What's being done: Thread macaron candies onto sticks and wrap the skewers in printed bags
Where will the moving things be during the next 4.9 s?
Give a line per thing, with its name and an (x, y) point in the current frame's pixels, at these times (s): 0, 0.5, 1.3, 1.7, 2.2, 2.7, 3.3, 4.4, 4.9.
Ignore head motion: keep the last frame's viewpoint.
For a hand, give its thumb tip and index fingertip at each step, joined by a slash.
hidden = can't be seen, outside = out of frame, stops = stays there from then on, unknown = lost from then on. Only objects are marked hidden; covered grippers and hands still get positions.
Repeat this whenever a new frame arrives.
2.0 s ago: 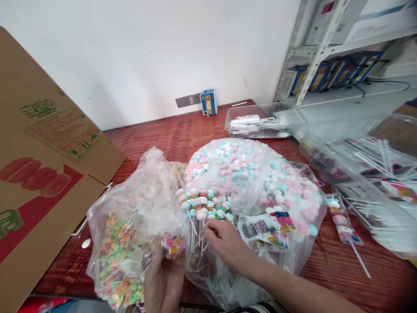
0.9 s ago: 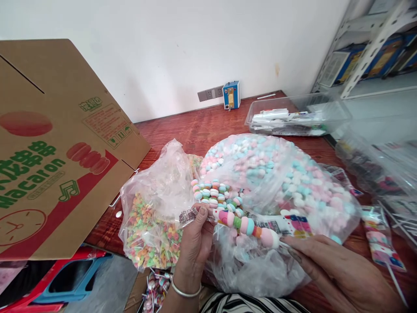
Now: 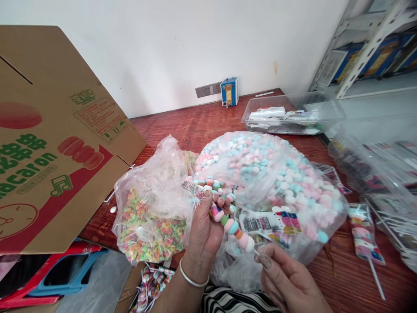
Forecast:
macaron candy skewer with white end candy: (233, 229) (236, 226) (237, 223) (236, 221) (241, 219) (240, 212) (237, 214) (238, 213) (245, 195)
clear printed candy bag: (203, 198) (208, 200) (215, 197) (216, 199) (224, 202) (229, 197) (227, 199) (232, 206) (244, 192)
left hand: (212, 191)/(212, 194) (215, 190)/(216, 194) (218, 191)/(229, 202) (220, 190)/(222, 188) (228, 192)/(232, 198) (243, 199)/(246, 200) (233, 190)/(233, 194) (228, 190)/(227, 190) (256, 208)/(256, 205)
right hand: (261, 255)/(257, 268) (261, 249)/(256, 266) (256, 240)/(251, 257) (256, 246)/(248, 239) (255, 238)/(248, 238) (251, 227)/(245, 230) (252, 237)/(247, 244) (255, 232)/(250, 239) (261, 223)/(249, 224)

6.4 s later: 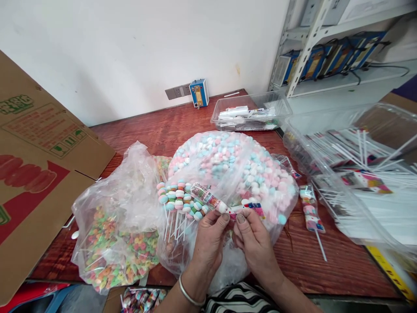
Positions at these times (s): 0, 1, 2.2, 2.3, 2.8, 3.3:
macaron candy skewer with white end candy: (215, 203) (216, 202) (252, 212) (255, 216) (255, 210) (254, 197)
clear printed candy bag: (211, 199) (214, 199) (254, 211) (258, 216) (255, 209) (255, 195)
gold twist tie: hidden hidden (325, 236) (299, 219) (247, 220) (248, 213)
left hand: (230, 213)/(229, 212) (230, 216)/(226, 214) (237, 215)/(241, 220) (234, 217)/(242, 222) (241, 220)/(248, 214) (250, 213)/(247, 213)
right hand: (238, 215)/(234, 222) (229, 224)/(226, 232) (311, 244)/(309, 245) (307, 239)/(306, 231) (253, 228)/(248, 223) (250, 217)/(253, 210)

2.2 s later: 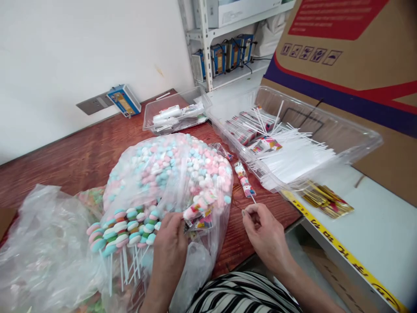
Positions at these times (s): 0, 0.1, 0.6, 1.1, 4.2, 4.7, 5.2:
macaron candy skewer with white end candy: (197, 209) (203, 210) (199, 206) (193, 195) hidden hidden hidden
clear printed candy bag: (199, 207) (205, 209) (199, 205) (194, 192) hidden hidden hidden
gold twist tie: (253, 200) (231, 197) (195, 219) (192, 212) hidden hidden hidden
left hand: (184, 219)/(191, 222) (184, 222)/(193, 222) (189, 222)/(194, 213) (190, 213)/(192, 214) outside outside (204, 289)/(206, 260)
right hand: (246, 212)/(246, 213) (239, 211)/(237, 204) (200, 225)/(196, 221) (195, 215)/(197, 207) (167, 274)/(183, 277) (193, 219)/(193, 216) (196, 207)/(196, 208)

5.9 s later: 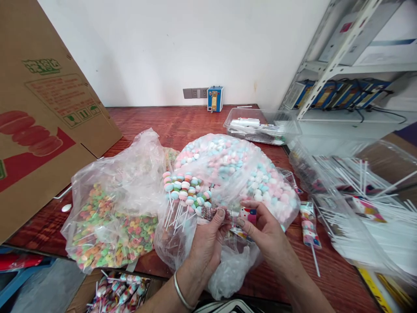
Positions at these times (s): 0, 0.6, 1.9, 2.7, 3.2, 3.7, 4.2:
clear printed candy bag: (228, 216) (224, 219) (224, 219) (222, 224) (222, 221) (217, 220) (215, 225)
left hand: (224, 209)/(221, 207) (216, 211)/(205, 207) (219, 214)/(216, 217) (216, 212)/(213, 221) (222, 215)/(217, 210) (212, 211)/(210, 212) (211, 215)/(210, 214)
right hand: (238, 216)/(240, 207) (241, 215)/(236, 226) (235, 222)/(228, 219) (226, 228)/(216, 221) (231, 225)/(221, 216) (223, 235)/(219, 228) (233, 244)/(228, 226)

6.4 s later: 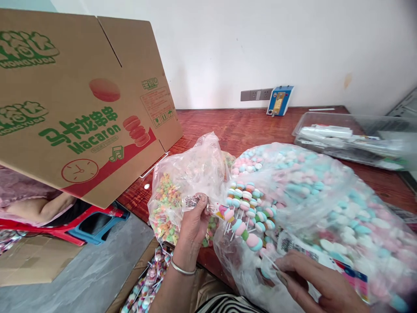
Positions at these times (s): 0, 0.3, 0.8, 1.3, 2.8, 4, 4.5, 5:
clear printed candy bag: (206, 207) (213, 207) (224, 208) (226, 205) (228, 198) (237, 197) (232, 196) (237, 193)
macaron candy skewer with pink and blue end candy: hidden (249, 232) (257, 235) (253, 236) (252, 230) (263, 226) (258, 224) (257, 224)
left hand: (206, 196)/(204, 202) (215, 195)/(211, 202) (226, 197)/(222, 204) (230, 195)/(229, 198) (241, 192)/(241, 197) (241, 193)/(260, 209) (243, 192)/(245, 193) (246, 192)/(256, 203)

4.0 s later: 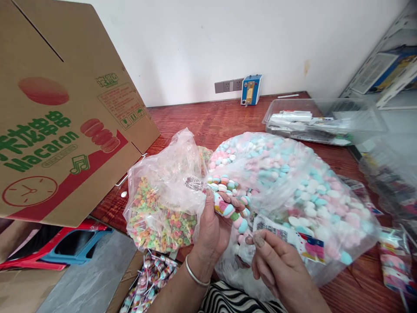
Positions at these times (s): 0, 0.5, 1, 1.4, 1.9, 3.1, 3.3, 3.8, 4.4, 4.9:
clear printed candy bag: (205, 193) (201, 193) (205, 189) (208, 190) (211, 188) (218, 188) (220, 189) (224, 188) (228, 183) (227, 188)
macaron candy skewer with pink and blue end candy: (234, 217) (230, 216) (229, 215) (231, 213) (231, 216) (238, 208) (237, 210) (239, 208) stops
left hand: (210, 189)/(228, 201) (211, 187)/(214, 188) (213, 187)/(224, 196) (216, 188)/(223, 193) (217, 183)/(224, 187) (228, 184)/(229, 182) (222, 181)/(231, 186) (230, 187)/(240, 194) (253, 204)/(235, 179) (237, 193)/(234, 178)
right hand: (254, 236)/(248, 246) (250, 245)/(243, 236) (242, 242)/(240, 247) (247, 232)/(247, 243) (244, 238)/(244, 247) (250, 230)/(247, 232) (252, 231)/(249, 238) (251, 223)/(249, 233) (257, 228)/(254, 233) (256, 229)/(251, 230)

